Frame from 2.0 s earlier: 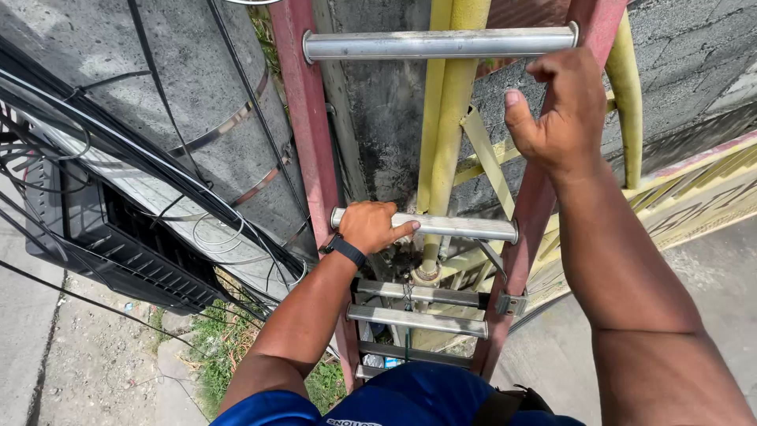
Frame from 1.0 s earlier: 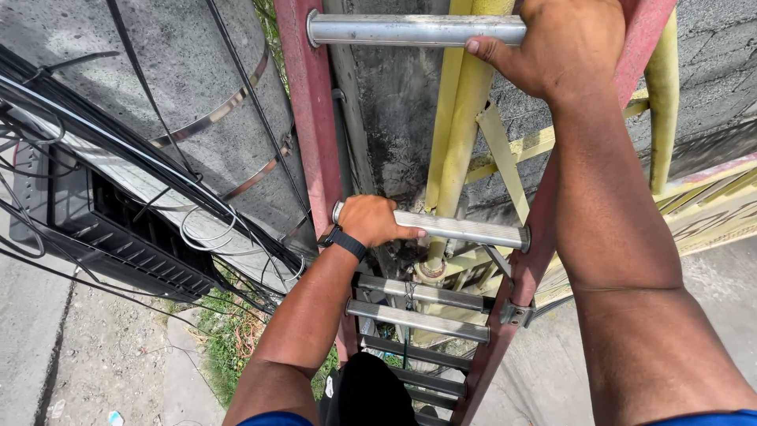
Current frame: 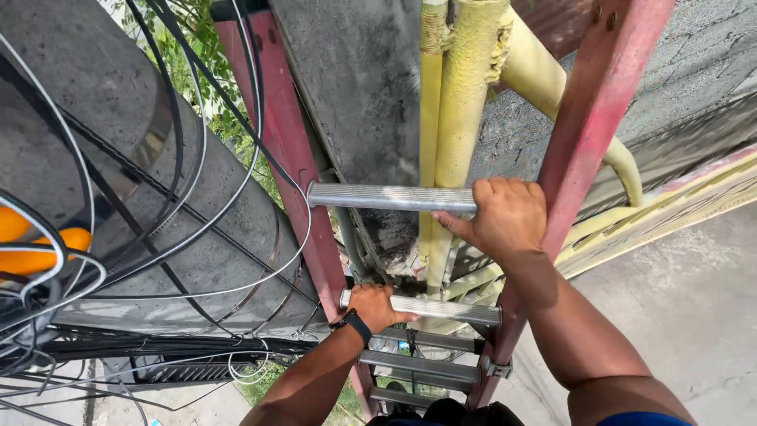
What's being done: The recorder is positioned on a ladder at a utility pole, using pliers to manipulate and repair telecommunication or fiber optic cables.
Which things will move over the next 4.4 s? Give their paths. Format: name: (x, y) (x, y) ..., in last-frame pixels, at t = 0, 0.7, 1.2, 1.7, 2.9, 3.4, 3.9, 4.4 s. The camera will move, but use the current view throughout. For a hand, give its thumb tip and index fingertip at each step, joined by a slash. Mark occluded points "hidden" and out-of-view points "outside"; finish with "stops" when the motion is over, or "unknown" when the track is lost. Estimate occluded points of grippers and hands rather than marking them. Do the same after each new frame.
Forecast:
left hand: (417, 321)/(387, 296) (416, 314)/(400, 298) (432, 243)/(393, 218) (430, 243)/(400, 212) (420, 230)/(395, 205) (411, 220)/(393, 203) (378, 278)/(364, 239) (376, 261)/(375, 228)
right hand: (437, 215)/(482, 201) (446, 227)/(488, 212) (442, 240)/(483, 221) (308, 248)/(314, 236) (350, 202)/(363, 196) (352, 207)/(364, 199) (340, 202)/(351, 193) outside/(5, 334)

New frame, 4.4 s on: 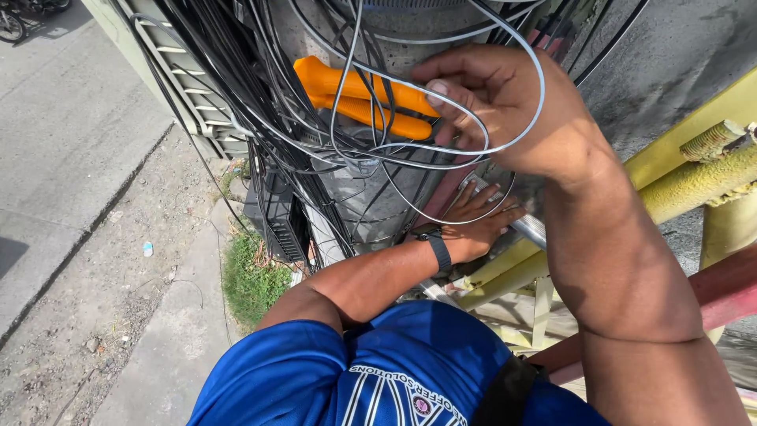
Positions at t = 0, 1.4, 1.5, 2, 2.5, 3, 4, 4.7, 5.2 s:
thin black fiber drop cable: hidden (296, 206) (322, 252) (302, 231) (470, 153) (373, 3) (347, 222) (276, 209) (277, 214)
left hand: (503, 229)/(523, 207) (314, 217)/(315, 215) (345, 273)/(360, 275) (288, 226)/(304, 218) (271, 170)/(244, 130) unknown
right hand: (431, 95)/(417, 79) (404, 100)/(403, 86) (402, 98)/(396, 84) (535, 92)/(540, 51) (493, 221)/(471, 198) (544, 199)/(517, 118) (399, 269)/(370, 207) (307, 235)/(295, 204) (295, 238)/(284, 216)

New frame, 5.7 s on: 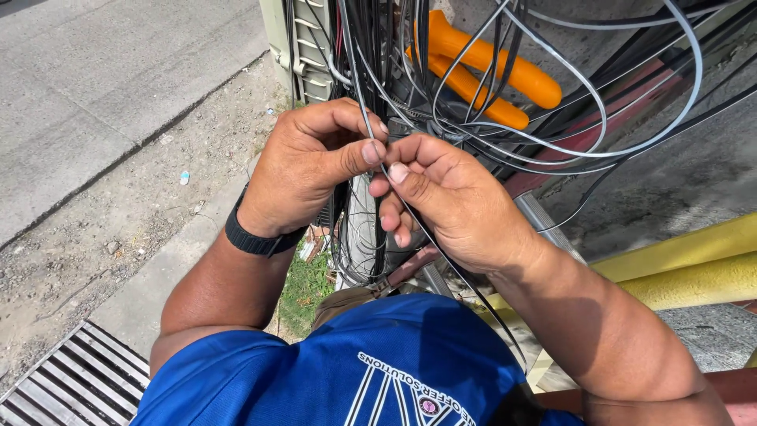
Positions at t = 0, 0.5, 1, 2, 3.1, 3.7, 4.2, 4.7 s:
orange-handled cutting pliers: (475, 65) (475, 65) (475, 65) (466, 62) (603, 213) (517, 222) (535, 286) (556, 349)
thin black fiber drop cable: (386, 172) (386, 163) (375, 133) (407, 160) (412, 163) (399, 184) (381, 189) (383, 192)
left hand: (377, 152)/(378, 139) (384, 151)/(385, 105) (375, 113)/(361, 143) (369, 125)/(385, 120) (392, 148)/(395, 95) (349, 119)/(369, 71) (327, 122)/(347, 109) (337, 126)/(367, 115)
right hand: (396, 166)/(378, 167) (393, 164)/(378, 173) (384, 142)/(387, 138) (503, 110)/(533, 65) (634, 286)/(672, 288) (500, 239)/(509, 216) (466, 340)/(470, 284) (498, 378)/(478, 338)

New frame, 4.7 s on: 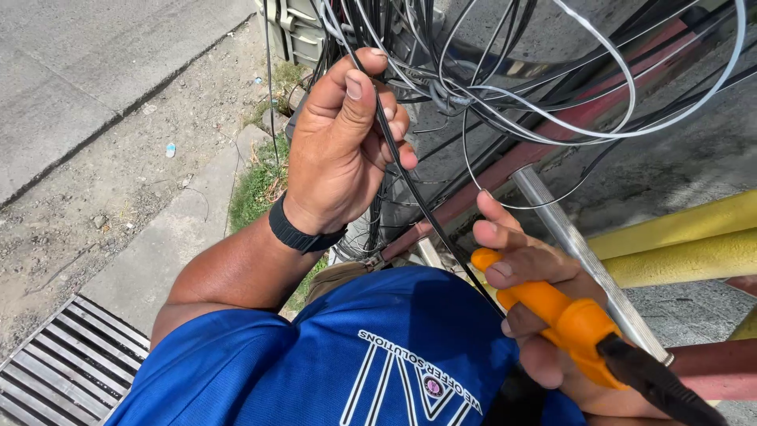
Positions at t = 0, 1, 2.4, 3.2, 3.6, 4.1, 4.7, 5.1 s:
orange-handled cutting pliers: (580, 331) (502, 168) (492, 180) (634, 326) (544, 200) (500, 177) (497, 216) (621, 324)
thin black fiber drop cable: (396, 160) (427, 176) (432, 180) (398, 168) (487, 198) (468, 222) (412, 214) (431, 163)
left hand: (349, 82)/(382, 72) (423, 166)/(442, 120) (416, 132)/(446, 139) (319, 67)/(354, 78) (428, 223)/(429, 173) (462, 216)/(463, 220) (375, 170)/(409, 164) (410, 146)/(427, 102)
right hand: (515, 359)/(493, 317) (529, 221)/(516, 152) (503, 222)/(505, 174) (576, 303)/(615, 296) (525, 221)/(534, 208) (494, 201)/(498, 183) (498, 243)/(486, 217) (562, 281)/(567, 294)

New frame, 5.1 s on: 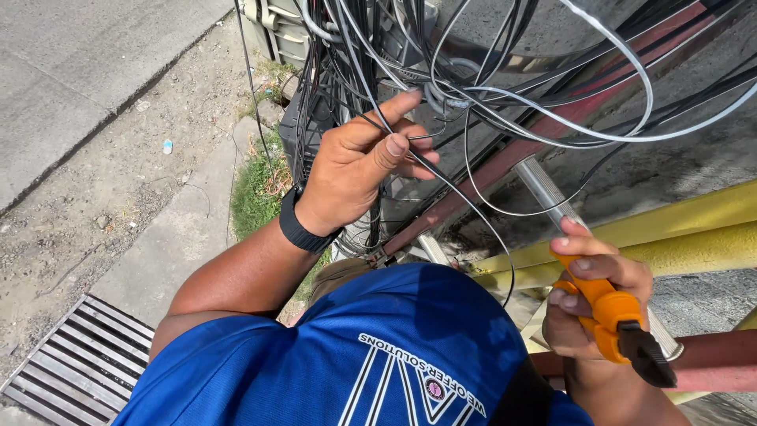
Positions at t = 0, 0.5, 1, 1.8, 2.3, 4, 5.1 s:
orange-handled cutting pliers: (613, 317) (475, 236) (449, 240) (436, 251) (437, 252) (426, 238) (440, 203)
thin black fiber drop cable: (420, 160) (391, 160) (348, 150) (330, 164) (339, 158) (364, 138) (354, 98)
left hand: (398, 143)/(414, 98) (330, 57)/(338, 11) outside outside outside unknown
right hand: (555, 275)/(559, 289) (460, 266)/(458, 252) (437, 275)/(434, 259) (430, 282)/(423, 265) (431, 281)/(418, 258) (436, 292)/(423, 265) (427, 239)/(419, 203)

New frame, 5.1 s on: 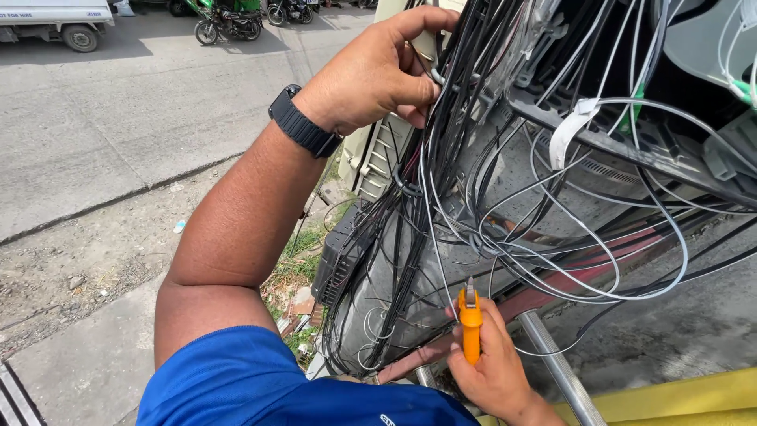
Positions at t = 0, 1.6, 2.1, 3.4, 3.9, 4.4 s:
orange-handled cutting pliers: (471, 319) (519, 254) (568, 255) outside outside outside
thin black fiber drop cable: (431, 225) (449, 217) (472, 202) (486, 326) (550, 338) (618, 417)
right hand: (454, 349)/(454, 315) (465, 303)/(483, 284) (496, 303)/(519, 292) outside unknown

